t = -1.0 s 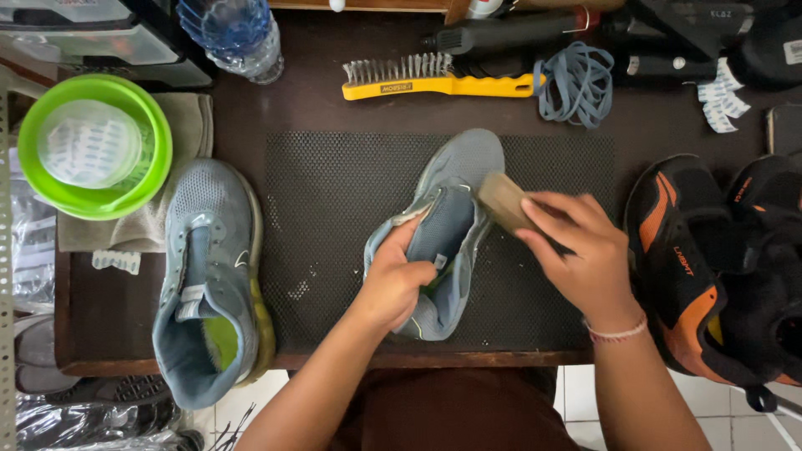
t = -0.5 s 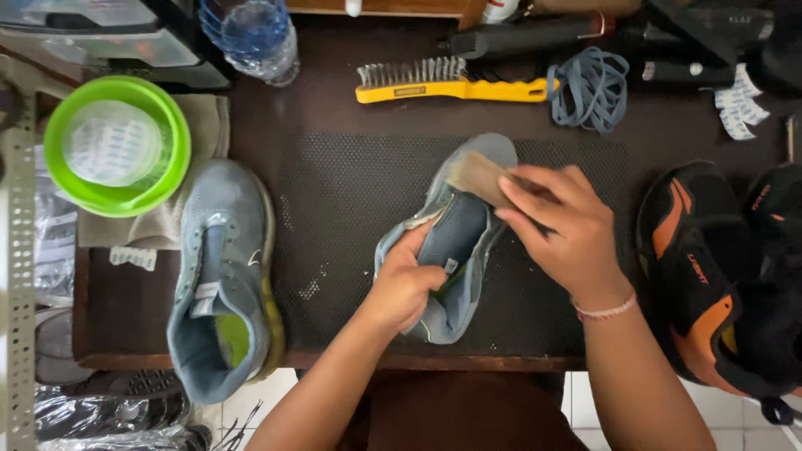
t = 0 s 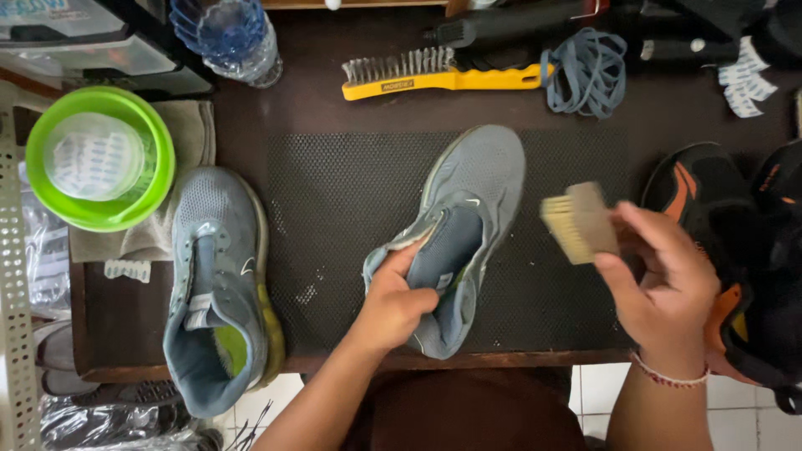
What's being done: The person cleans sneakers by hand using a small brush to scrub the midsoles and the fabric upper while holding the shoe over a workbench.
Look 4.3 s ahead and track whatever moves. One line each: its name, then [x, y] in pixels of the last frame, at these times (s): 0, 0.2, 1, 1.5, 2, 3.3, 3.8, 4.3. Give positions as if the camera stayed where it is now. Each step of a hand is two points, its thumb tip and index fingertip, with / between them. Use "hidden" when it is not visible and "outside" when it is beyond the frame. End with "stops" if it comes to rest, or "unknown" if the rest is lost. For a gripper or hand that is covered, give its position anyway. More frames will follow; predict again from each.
small wooden scrub brush: [584, 223] [622, 228] [511, 236] [509, 218] [517, 214] [517, 215] [532, 226] [515, 219]
left hand: [436, 299]/[443, 232] [437, 306]/[441, 242] [437, 312]/[445, 247] [437, 308]/[446, 241] [436, 305]/[447, 236] [434, 305]/[442, 232] [433, 301]/[441, 228] [434, 302]/[440, 225]
right hand: [599, 253]/[621, 213] [608, 263]/[710, 217] [507, 252]/[534, 223] [517, 224]/[505, 225] [524, 228]/[517, 220] [516, 232]/[521, 216] [527, 233]/[526, 224] [514, 234]/[516, 216]

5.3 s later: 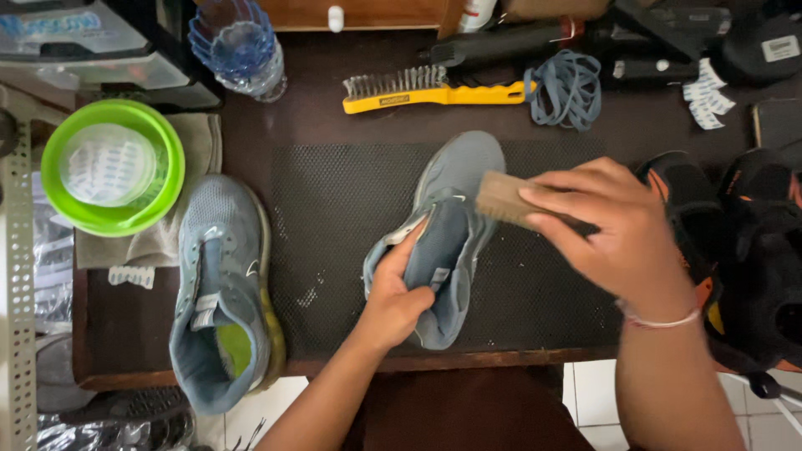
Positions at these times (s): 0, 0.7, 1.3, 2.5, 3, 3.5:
small wooden scrub brush: [526, 205] [518, 216] [500, 250] [487, 279] [503, 151] [516, 142]
left hand: [429, 290]/[432, 218] [456, 279]/[430, 210] [441, 267]/[430, 204] [428, 276]/[421, 205] [431, 273]/[426, 201] [431, 272]/[430, 203]
right hand: [526, 216]/[519, 202] [517, 236]/[519, 217] [499, 260]/[498, 249] [488, 291]/[486, 281] [496, 164]/[497, 155] [501, 157]/[507, 144]

